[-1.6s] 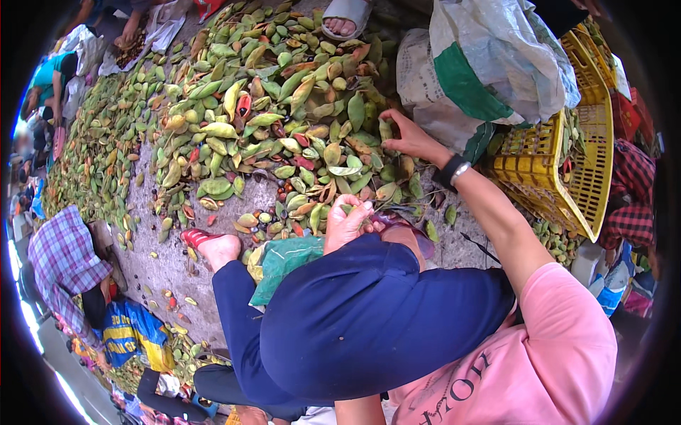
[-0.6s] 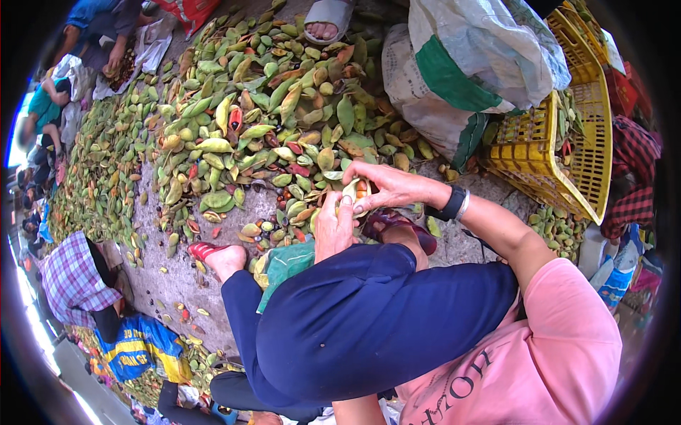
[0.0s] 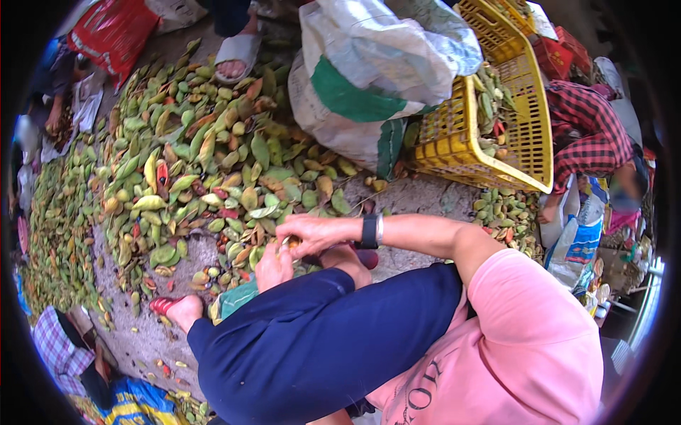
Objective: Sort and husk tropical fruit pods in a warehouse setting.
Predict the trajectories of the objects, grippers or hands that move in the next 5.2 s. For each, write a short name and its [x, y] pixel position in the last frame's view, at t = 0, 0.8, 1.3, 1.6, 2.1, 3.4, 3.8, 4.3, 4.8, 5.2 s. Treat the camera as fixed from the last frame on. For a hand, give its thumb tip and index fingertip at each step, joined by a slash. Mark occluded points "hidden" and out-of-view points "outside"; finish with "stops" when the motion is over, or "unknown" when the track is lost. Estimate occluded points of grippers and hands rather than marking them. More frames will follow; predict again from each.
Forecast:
plump green pod: [287, 244] [270, 248] [278, 241] [273, 237] [273, 238] [284, 204] hidden hidden hidden hidden
small green pod pieces: hidden hidden [287, 260] [287, 257] hidden [261, 272] [261, 250] [257, 328] hidden hidden
left hand: [286, 247]/[279, 246] [278, 240]/[279, 242] [260, 248]/[270, 247] [252, 251]/[260, 249] [274, 263]/[278, 260] [247, 252]/[248, 236] [241, 235]/[250, 216] [248, 325]/[248, 310] [230, 265]/[224, 261] [245, 241]/[236, 237]
right hand: [291, 258]/[283, 245] [279, 253]/[271, 241] [281, 240]/[267, 227] [278, 236]/[270, 229] [278, 236]/[267, 226] [280, 226]/[271, 188] [443, 121]/[444, 92] [319, 207]/[310, 199] [264, 258]/[257, 258] [260, 242]/[259, 244]

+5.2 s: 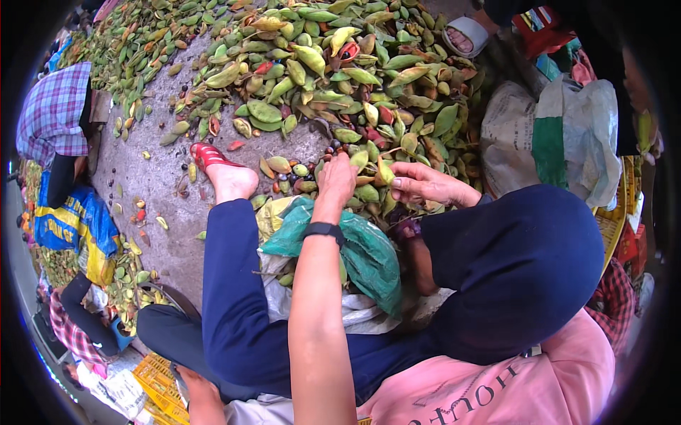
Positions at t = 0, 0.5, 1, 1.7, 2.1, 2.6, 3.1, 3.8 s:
split yellow-green pod: [359, 160] [372, 159] [398, 160] [397, 182] [399, 185] [403, 188] [393, 182] [406, 155]
slender yellow-green pod: [385, 172] [397, 155] hidden hidden hidden hidden hidden hidden
yellow seed: hidden hidden hidden hidden hidden [418, 163] [507, 167] hidden
left hand: [356, 169]/[349, 158] [358, 152]/[380, 148] [401, 152]/[401, 157] [407, 179]/[385, 189] [402, 176]/[389, 178] [396, 170]/[403, 174] [383, 163]/[397, 164] [387, 145]/[400, 132]
right hand: [394, 184]/[385, 184] [407, 163]/[387, 156] [391, 190]/[387, 149] [403, 199]/[395, 175] [398, 201]/[391, 178] [412, 171]/[401, 163] [497, 171]/[497, 161] [455, 172]/[444, 157]

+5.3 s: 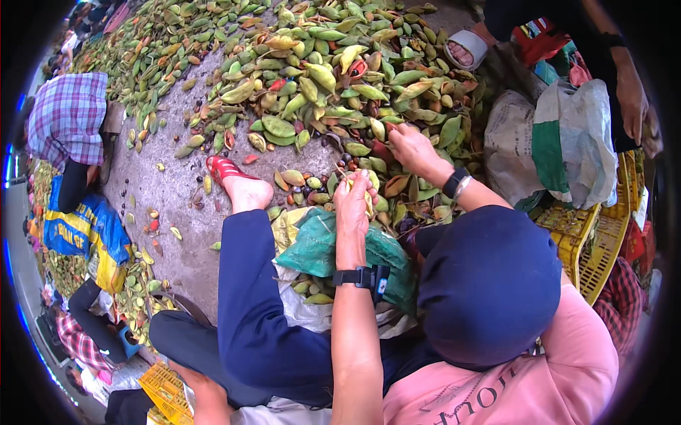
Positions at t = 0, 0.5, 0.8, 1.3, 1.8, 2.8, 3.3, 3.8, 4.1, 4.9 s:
split yellow-green pod: [367, 199] [374, 201] [367, 205] hidden hidden [328, 212] [326, 214] hidden hidden hidden
pale green pod: [392, 121] [384, 177] [377, 177] [377, 194] [414, 189] [330, 186] [334, 192] [352, 202] [368, 200] [387, 198]
red pod: hidden hidden hidden hidden hidden hidden hidden hidden [369, 167] [379, 157]
left hand: [363, 172]/[362, 175] [373, 171]/[376, 160] [370, 176]/[372, 166] [396, 195]/[392, 193] [440, 194]/[433, 194] [305, 190]/[310, 173] [323, 183]/[322, 177] [350, 183]/[348, 177] [361, 175]/[357, 165] [374, 174]/[378, 172]
right hand: [392, 149]/[391, 139] [398, 183]/[398, 174] [395, 183]/[388, 168] [399, 214]/[381, 185] [431, 216]/[425, 189] [435, 151]/[431, 145] [382, 155]/[379, 154] [378, 159]/[372, 148] [371, 179]/[363, 162] [382, 168]/[379, 167]

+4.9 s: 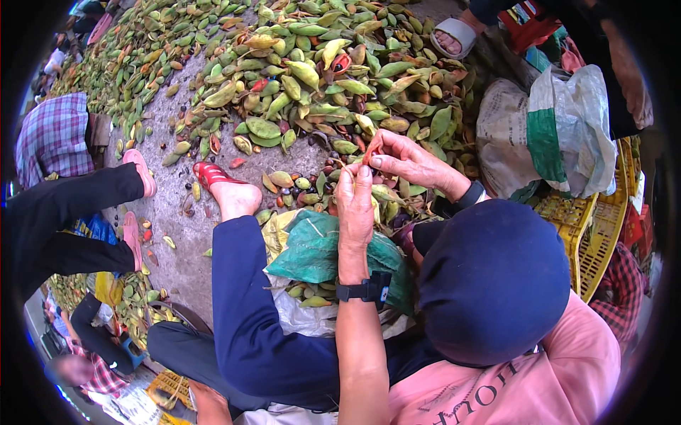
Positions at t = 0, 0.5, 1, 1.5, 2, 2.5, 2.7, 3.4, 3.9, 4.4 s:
pale green pod: [381, 192] [376, 200] [371, 207] [383, 185] hidden hidden hidden hidden hidden hidden
red pod: [371, 150] [380, 165] [359, 171] [369, 154] [624, 201] hidden hidden hidden hidden hidden
orange-brown pod: hidden hidden hidden hidden [385, 178] [385, 178] [388, 178] [400, 186] [365, 173] [396, 163]
left hand: [366, 168]/[371, 166] [379, 172]/[380, 169] [363, 175]/[362, 162] [372, 158]/[367, 145] [359, 168]/[358, 153] [344, 211]/[339, 215] [354, 194]/[352, 191] [395, 185]/[399, 188] [389, 180]/[391, 171] [407, 166]/[407, 159]
right hand: [374, 162]/[372, 160] [384, 181]/[376, 164] [615, 126]/[618, 116] [461, 185]/[461, 127] [592, 204]/[610, 187] [473, 180]/[468, 167] [394, 180]/[387, 163] [399, 165]/[396, 161] [377, 154]/[366, 160] [413, 188]/[404, 142]

